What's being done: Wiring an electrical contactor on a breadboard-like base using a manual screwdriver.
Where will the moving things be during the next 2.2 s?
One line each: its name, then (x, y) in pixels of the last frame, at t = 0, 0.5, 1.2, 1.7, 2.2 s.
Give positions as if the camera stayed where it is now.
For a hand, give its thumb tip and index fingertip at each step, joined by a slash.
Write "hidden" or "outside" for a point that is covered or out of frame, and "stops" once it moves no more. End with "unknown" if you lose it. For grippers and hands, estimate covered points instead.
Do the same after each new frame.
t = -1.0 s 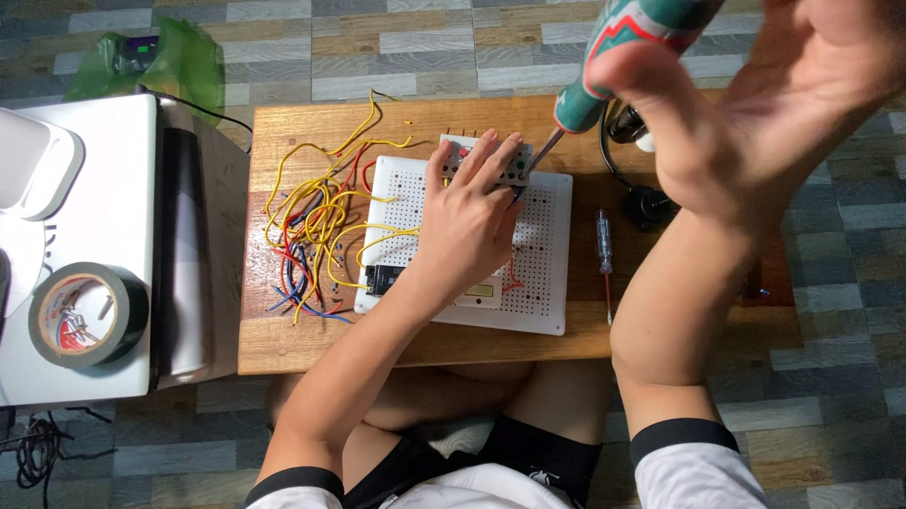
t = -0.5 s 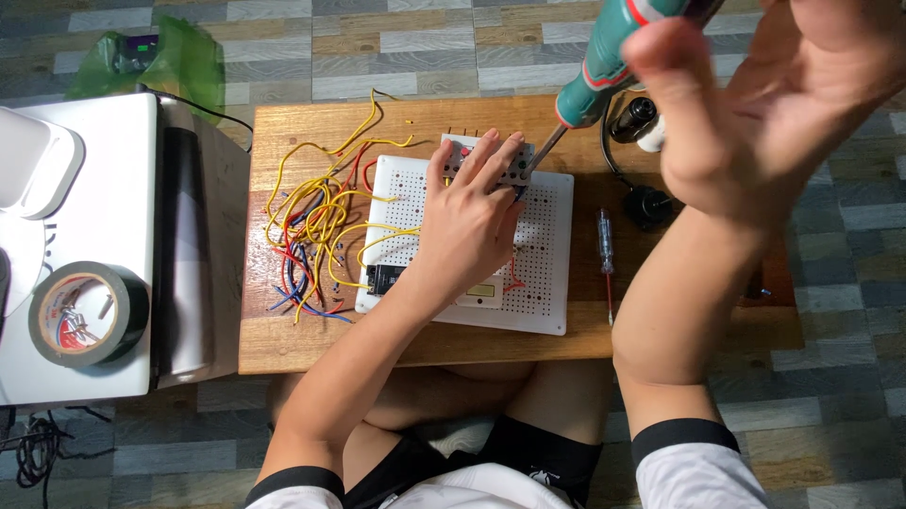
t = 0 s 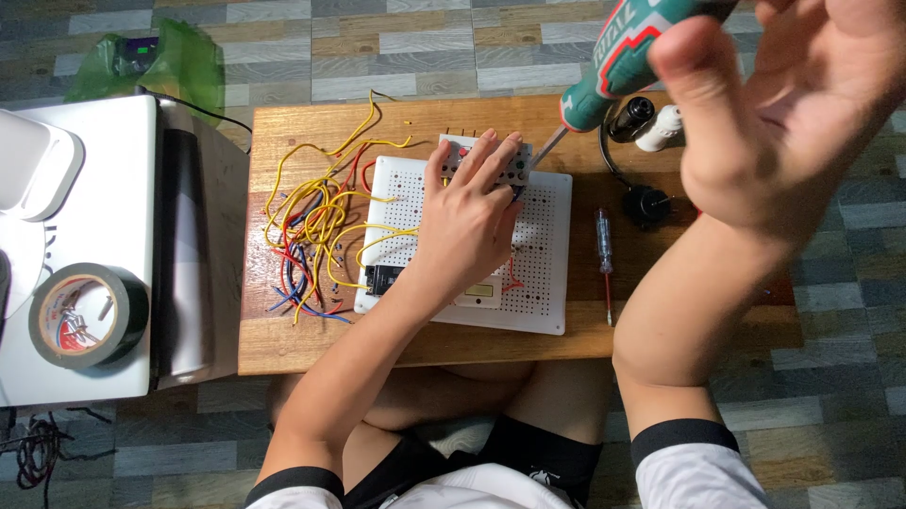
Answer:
right hand: (621, 61)/outside (592, 34)/outside (651, 66)/outside (624, 49)/outside (649, 35)/outside

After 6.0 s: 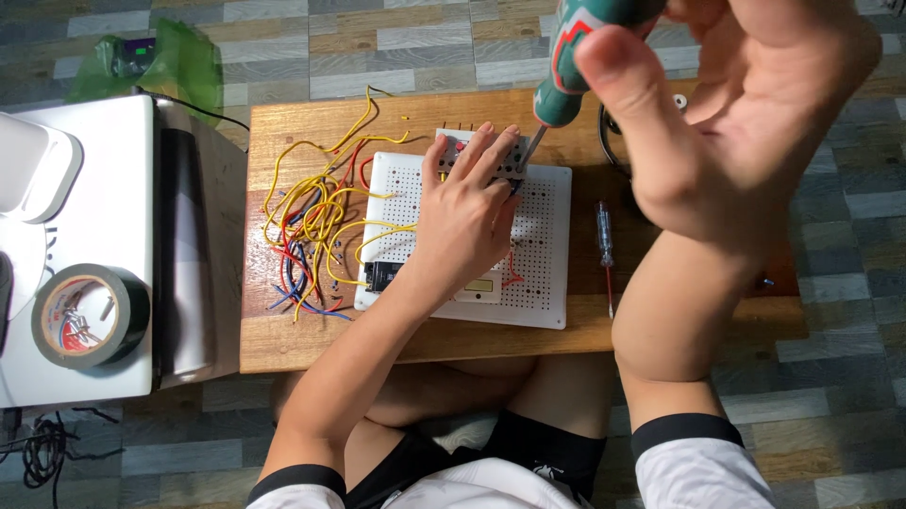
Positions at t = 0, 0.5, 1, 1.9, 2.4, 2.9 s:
green and red screwdriver: (566, 79) (563, 80) (566, 74) (546, 93) (540, 100) hidden
left hand: (509, 200)/(507, 195) (512, 200)/(509, 198) (512, 200)/(508, 200) (511, 206)/(510, 200) (243, 442)/(201, 451) outside
right hand: (577, 45)/outside (570, 3)/outside (571, 19)/outside unknown

